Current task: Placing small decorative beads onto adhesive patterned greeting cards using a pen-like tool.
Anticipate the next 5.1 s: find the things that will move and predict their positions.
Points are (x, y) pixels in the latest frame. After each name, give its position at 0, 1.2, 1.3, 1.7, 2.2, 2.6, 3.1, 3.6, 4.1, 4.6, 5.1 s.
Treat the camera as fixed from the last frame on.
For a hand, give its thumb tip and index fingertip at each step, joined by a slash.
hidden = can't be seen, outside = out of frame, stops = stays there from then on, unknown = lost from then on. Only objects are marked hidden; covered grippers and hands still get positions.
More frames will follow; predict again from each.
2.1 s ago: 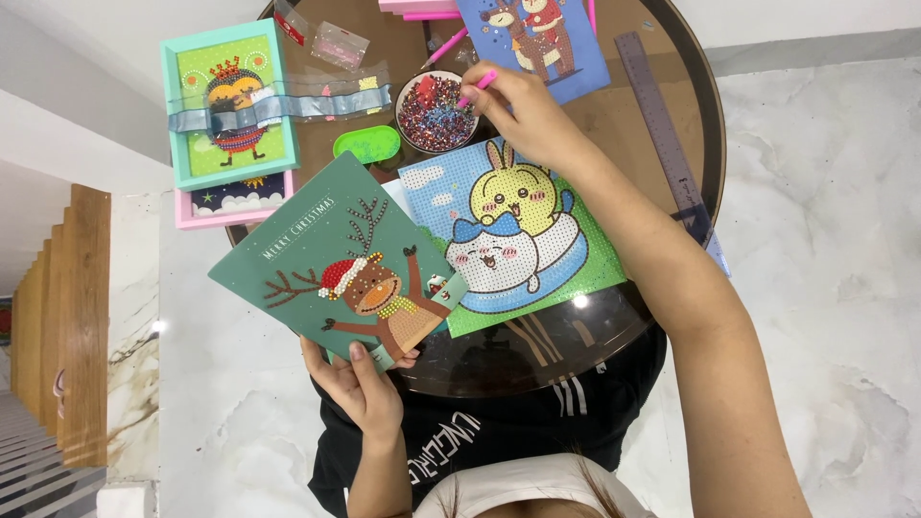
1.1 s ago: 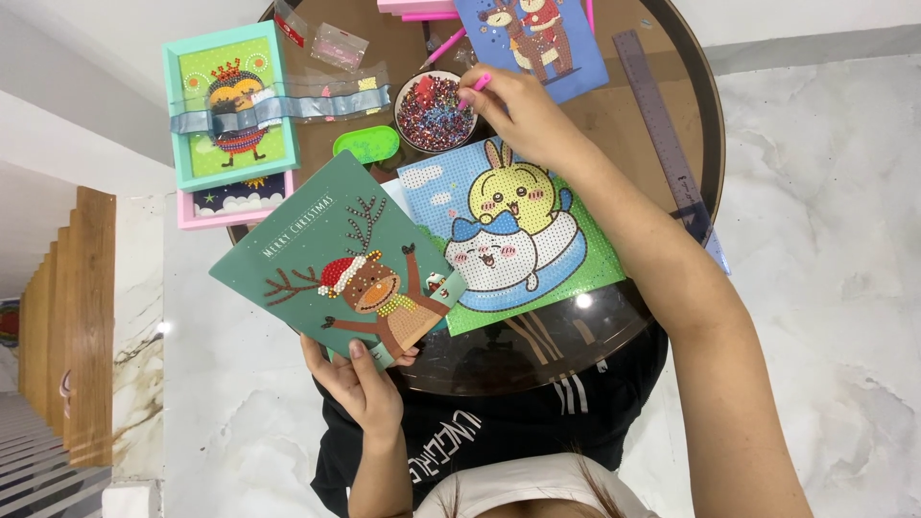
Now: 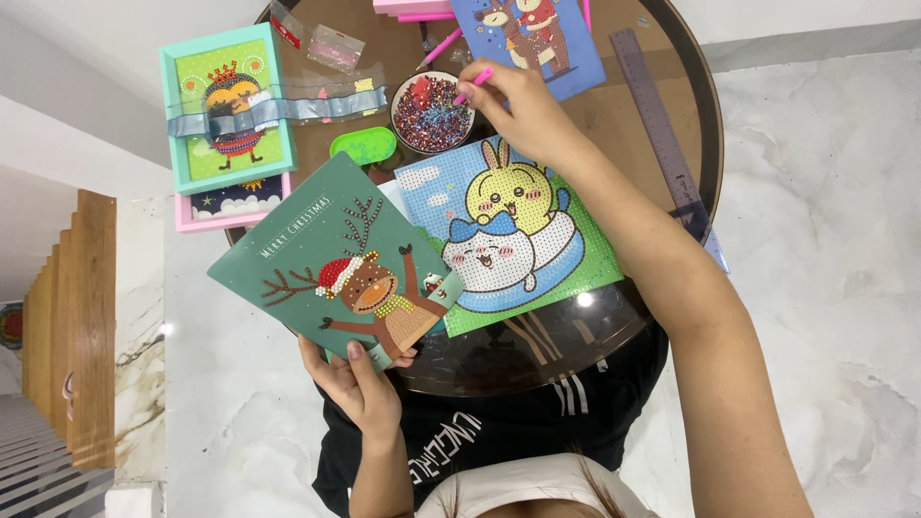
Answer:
green reindeer Christmas card: (337, 262) (337, 261) (337, 262) (336, 262) (335, 263) (335, 263) (336, 263) (345, 263) (436, 287) (456, 301) (456, 301)
pink bead applicator pen: (473, 86) (480, 82) (481, 80) (478, 83) (477, 84) (476, 86) (474, 90) (488, 69) (455, 191) (430, 220) (428, 224)
left hand: (353, 348)/(301, 325) (355, 348)/(302, 324) (356, 348)/(301, 324) (355, 348)/(302, 324) (354, 349)/(301, 326) (354, 349)/(302, 326) (354, 350)/(301, 327) (357, 351)/(310, 323) (389, 339)/(364, 293) (401, 346)/(389, 295) (401, 347)/(391, 295)
right hand: (462, 90)/(461, 91) (466, 86)/(465, 89) (469, 82)/(466, 86) (468, 87)/(464, 89) (464, 91)/(464, 91) (465, 91)/(464, 92) (462, 94)/(462, 96) (481, 63)/(471, 70) (451, 190)/(435, 201) (426, 224)/(411, 232) (421, 232)/(408, 239)

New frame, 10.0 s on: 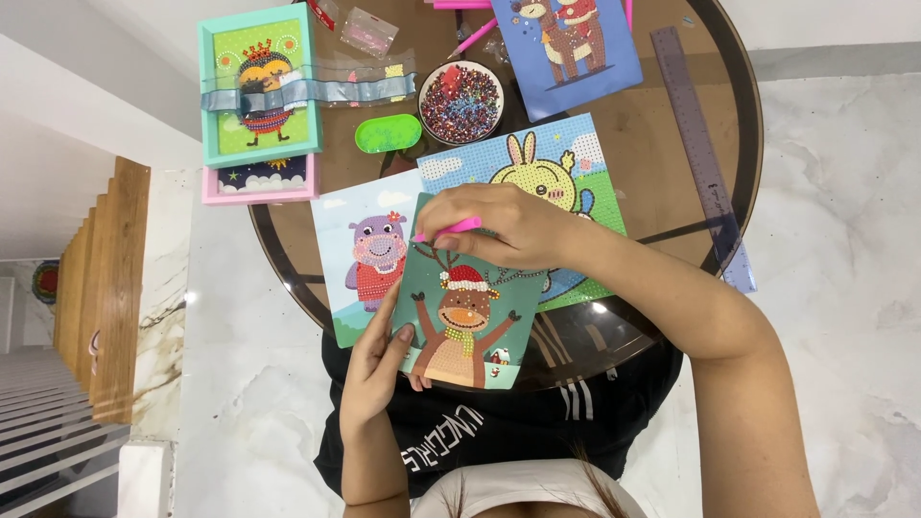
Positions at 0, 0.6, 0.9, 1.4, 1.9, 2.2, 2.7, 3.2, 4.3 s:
green reindeer Christmas card: (463, 291) (463, 292) (463, 293) (449, 287) (461, 309) (461, 319) (471, 323) (471, 323) (464, 311)
pink bead applicator pen: (450, 229) (447, 236) (448, 239) (874, 228) (769, 267) (771, 284) (791, 357) (706, 400) (692, 391)
translucent purple ruler: (702, 160) (702, 160) (702, 160) (702, 160) (697, 174) (703, 182) (753, 206) (557, 300) (527, 333)
left hand: (408, 333)/(398, 282) (409, 333)/(399, 280) (406, 333)/(397, 283) (395, 339)/(381, 284) (419, 362)/(414, 315) (449, 382)/(443, 334) (461, 393)/(449, 339) (446, 392)/(436, 369) (434, 379)/(412, 385)
right hand: (443, 238)/(424, 238) (439, 244)/(422, 248) (440, 247)/(422, 250) (846, 207)/(816, 213) (764, 253)/(734, 271) (739, 263)/(732, 273) (766, 334)/(752, 340) (666, 386)/(653, 383) (645, 387)/(632, 385)

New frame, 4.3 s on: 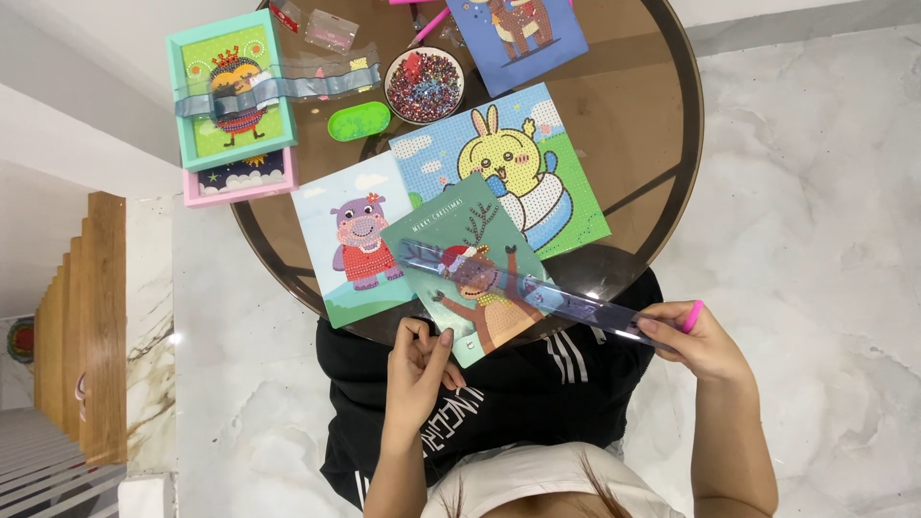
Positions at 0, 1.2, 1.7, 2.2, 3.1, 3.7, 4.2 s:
green reindeer Christmas card: (469, 269) (470, 268) (470, 268) (473, 267) (474, 272) (320, 262) (327, 208)
pink bead applicator pen: (689, 319) (708, 320) (704, 320) (735, 311) (729, 253) (730, 235) (753, 272)
translucent purple ruler: (530, 292) (541, 282) (544, 294) (590, 255) (663, 145) (664, 127) (664, 127)
left hand: (448, 336)/(428, 344) (446, 334)/(426, 338) (452, 334)/(432, 342) (448, 335)/(427, 323) (436, 336)/(409, 298) (345, 341)/(300, 320) (356, 311)/(300, 289)
right hand: (646, 324)/(633, 325) (669, 322)/(654, 319) (662, 322)/(647, 321) (695, 303)/(679, 304) (703, 228)/(691, 234) (704, 213)/(707, 215) (784, 248)/(709, 238)

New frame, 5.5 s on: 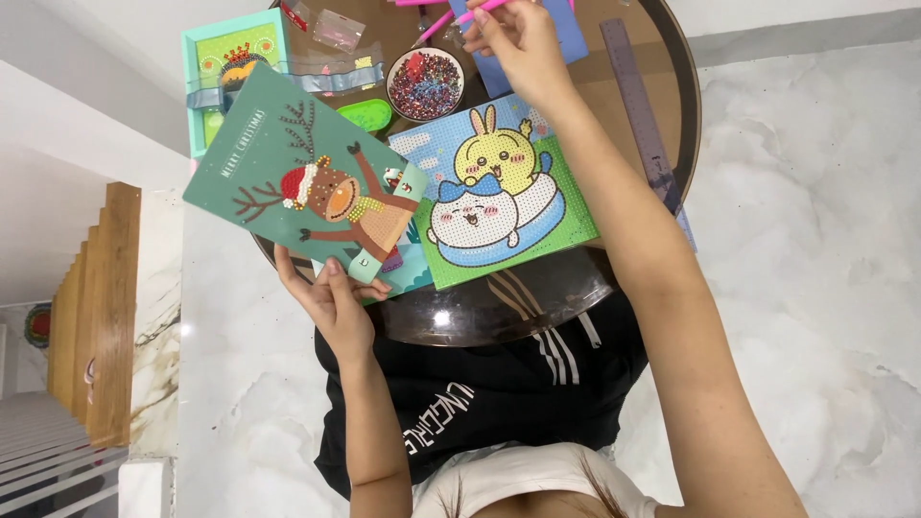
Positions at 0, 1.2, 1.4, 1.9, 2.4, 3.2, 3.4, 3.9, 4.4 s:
green reindeer Christmas card: (302, 174) (325, 176) (326, 174) (331, 175) (338, 173) (337, 171) (337, 172) (349, 182) (353, 185)
left hand: (330, 264)/(279, 246) (330, 261)/(323, 246) stops
right hand: (477, 16)/(468, 6) (463, 22)/(457, 11) (462, 22)/(458, 11) (462, 25)/(457, 14) (459, 27)/(455, 15) (458, 29)/(453, 17) (458, 30)/(452, 17) (461, 33)/(456, 22) (463, 34)/(456, 25)

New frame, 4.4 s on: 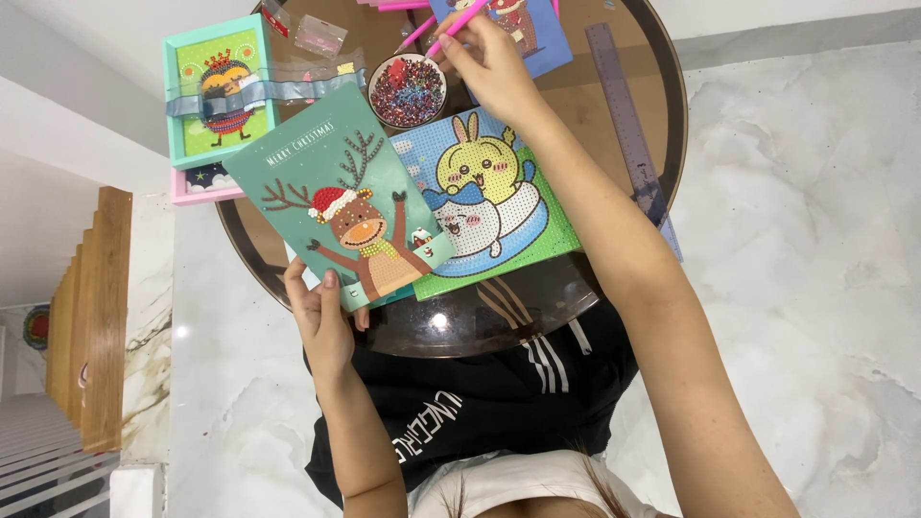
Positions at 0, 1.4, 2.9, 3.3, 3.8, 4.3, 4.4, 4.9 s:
green reindeer Christmas card: (338, 194) (324, 213) (310, 199) (302, 199) (302, 202) (303, 201) (302, 200) (295, 203)
pink bead applicator pen: (458, 26) (454, 32) (443, 52) (442, 59) (443, 57) (443, 58) (443, 59) (441, 44)
left hand: (329, 276)/(312, 254) (295, 281)/(310, 267) (291, 282)/(297, 270) (286, 284)/(288, 271) stops
right hand: (446, 42)/(438, 34) (440, 54)/(440, 46) (441, 68)/(439, 67) (442, 71)/(430, 65) (442, 70)/(429, 60) (444, 71)/(430, 63) (443, 70)/(430, 63) (439, 59)/(429, 50)

